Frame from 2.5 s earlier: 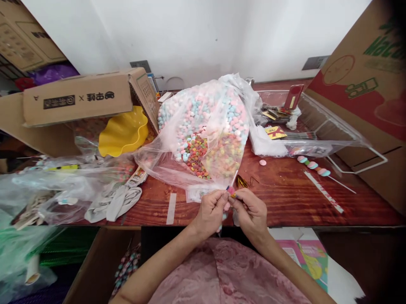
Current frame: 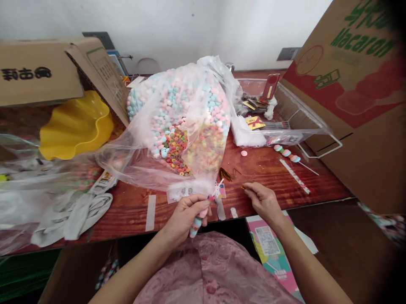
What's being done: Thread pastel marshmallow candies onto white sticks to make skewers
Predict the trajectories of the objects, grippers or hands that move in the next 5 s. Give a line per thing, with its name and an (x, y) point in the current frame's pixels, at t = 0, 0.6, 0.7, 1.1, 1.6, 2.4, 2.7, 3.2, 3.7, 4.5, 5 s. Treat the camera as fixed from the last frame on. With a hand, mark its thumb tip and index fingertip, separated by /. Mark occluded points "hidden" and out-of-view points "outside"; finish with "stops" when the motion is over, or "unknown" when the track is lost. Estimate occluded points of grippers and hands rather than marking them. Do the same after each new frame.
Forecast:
wrapped marshmallow skewer: (201, 217) (202, 219) (198, 220) (193, 219) (203, 215) (205, 212) (207, 209) (209, 206) (212, 208) (216, 199) (220, 218)
gold twist tie: (244, 187) (248, 178) (250, 177) (255, 177) hidden hidden hidden hidden hidden (216, 199) (224, 208)
left hand: (210, 201)/(207, 211) (214, 203)/(210, 209) (210, 204)/(207, 210) (206, 203)/(204, 208) (212, 203)/(211, 208) (212, 203)/(212, 211) (213, 201)/(215, 208) (212, 203)/(215, 209) (215, 202)/(212, 213) (217, 198)/(216, 210) (233, 218)/(220, 224)
right hand: (248, 190)/(243, 191) (255, 177)/(252, 181) (257, 178)/(255, 183) (260, 179)/(259, 181) (253, 182)/(253, 187) (214, 200)/(215, 181) (218, 201)/(218, 200) (219, 205)/(212, 206) (223, 206)/(209, 202) (221, 206)/(220, 205) (228, 217)/(232, 223)

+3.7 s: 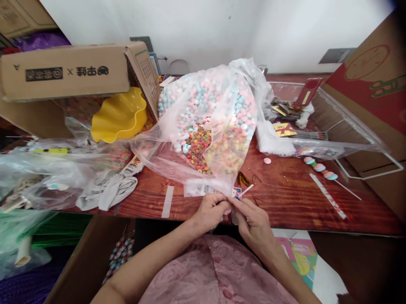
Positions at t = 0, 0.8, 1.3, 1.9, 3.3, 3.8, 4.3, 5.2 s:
wrapped marshmallow skewer: (228, 209) (233, 200) (237, 221) (228, 244) (216, 209) (194, 221) hidden hidden
gold twist tie: hidden (233, 200) (241, 212) hidden hidden hidden hidden hidden
left hand: (232, 204)/(228, 214) (235, 200)/(232, 212) (251, 223)/(236, 227) (246, 260)/(243, 254) (221, 213)/(222, 211) (186, 225)/(201, 222) (147, 233)/(155, 230) (207, 192)/(214, 195)
right hand: (240, 209)/(227, 202) (238, 209)/(236, 207) (246, 221)/(248, 228) (251, 255)/(244, 253) (225, 204)/(224, 208) (203, 220)/(205, 227) (264, 202)/(260, 203) (312, 183)/(306, 179)

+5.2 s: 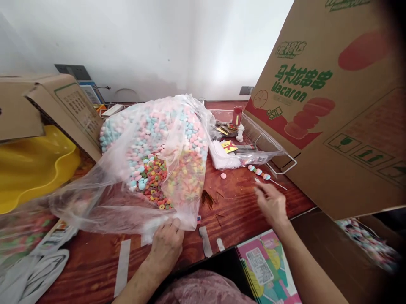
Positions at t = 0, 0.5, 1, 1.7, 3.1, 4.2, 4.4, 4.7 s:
pastel marshmallow skewer: (263, 174) (262, 176) (252, 206) (218, 236) (206, 248) (195, 242) (192, 245) (191, 249)
clear printed candy wrapper: (166, 230) (164, 228) (165, 235) (169, 244) (181, 266) (179, 254) (175, 258) (179, 260)
left hand: (173, 230)/(182, 230) (175, 233)/(182, 235) (176, 236)/(179, 239) (184, 239)/(182, 245) (192, 258)/(194, 253) (186, 258)/(178, 239) (178, 255)/(174, 247) (173, 250)/(176, 245)
right hand: (256, 188)/(252, 185) (266, 179)/(267, 187) (266, 214)/(266, 210) (240, 234)/(235, 235) (235, 246)/(226, 249) (218, 241)/(213, 245) (216, 243)/(210, 246) (210, 244)/(210, 252)

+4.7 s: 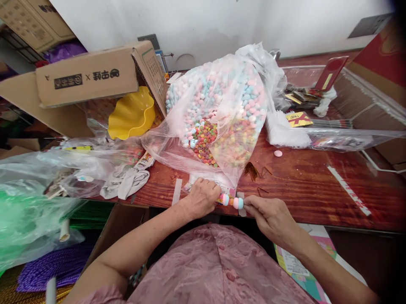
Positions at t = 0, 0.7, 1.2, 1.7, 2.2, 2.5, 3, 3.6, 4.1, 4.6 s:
pastel marshmallow skewer: (228, 201) (226, 204) (219, 198) (226, 195) (225, 197) (227, 197) (228, 199) (225, 200) (219, 199) (222, 200)
clear printed candy wrapper: (220, 199) (221, 204) (211, 197) (214, 191) (215, 197) (216, 196) (220, 200) stops
left hand: (212, 198)/(214, 195) (222, 206)/(219, 201) (210, 205)/(209, 201) (205, 190)/(205, 189) (207, 197)/(210, 194) (220, 202)/(213, 199) (218, 204)/(218, 200) (227, 210)/(219, 205) (225, 210)/(218, 204) (217, 202)/(219, 200)
right hand: (248, 204)/(246, 210) (243, 209)/(239, 213) (246, 203)/(235, 201) (246, 199)/(245, 206) (253, 203)/(241, 202) (258, 207)/(245, 201) (256, 205)/(246, 202) (253, 210)/(239, 205) (237, 202)/(228, 202) (238, 201)/(230, 205)

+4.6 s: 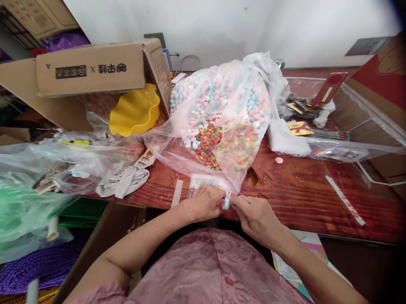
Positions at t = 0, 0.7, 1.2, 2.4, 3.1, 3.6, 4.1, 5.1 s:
pastel marshmallow skewer: (224, 203) (224, 205) (222, 202) (235, 197) (221, 211) (211, 229) (211, 224) (230, 202)
clear printed candy wrapper: (222, 203) (222, 205) (221, 203) (235, 200) (219, 214) (208, 231) (209, 225) (230, 202)
left hand: (218, 205)/(220, 204) (234, 228)/(228, 218) (235, 217)/(226, 210) (236, 186)/(239, 192) (235, 192)/(228, 204) (237, 220)/(221, 227) (232, 216)/(223, 224) (235, 200)/(233, 208)
right hand: (241, 206)/(232, 209) (240, 210)/(231, 211) (250, 200)/(243, 203) (242, 190)/(239, 193) (230, 189)/(229, 193) (242, 214)/(233, 216) (240, 215)/(230, 213) (245, 199)/(237, 197)

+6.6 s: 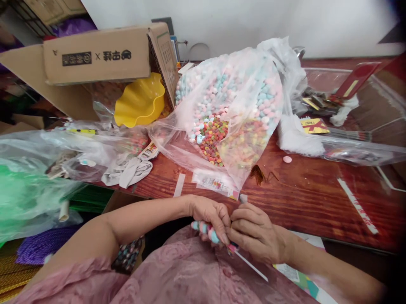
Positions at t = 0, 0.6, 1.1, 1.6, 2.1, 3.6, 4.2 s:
pastel marshmallow skewer: (216, 236) (243, 209) (247, 200) (258, 183) (245, 193) hidden hidden
clear printed candy wrapper: (213, 235) (243, 209) (251, 195) (259, 179) (244, 193) hidden hidden
gold twist tie: (232, 203) (235, 208) (237, 213) hidden hidden hidden hidden
left hand: (229, 252)/(225, 247) (234, 219)/(229, 219) (242, 183)/(250, 208) (245, 167)/(255, 194) (247, 205)/(254, 193) (214, 195)/(214, 193) (192, 173)/(197, 174)
right hand: (236, 241)/(227, 240) (249, 206)/(246, 215) (255, 220)/(251, 225) (273, 202)/(267, 205) (255, 196)/(249, 203) (253, 188)/(247, 188) (252, 180)/(249, 180)

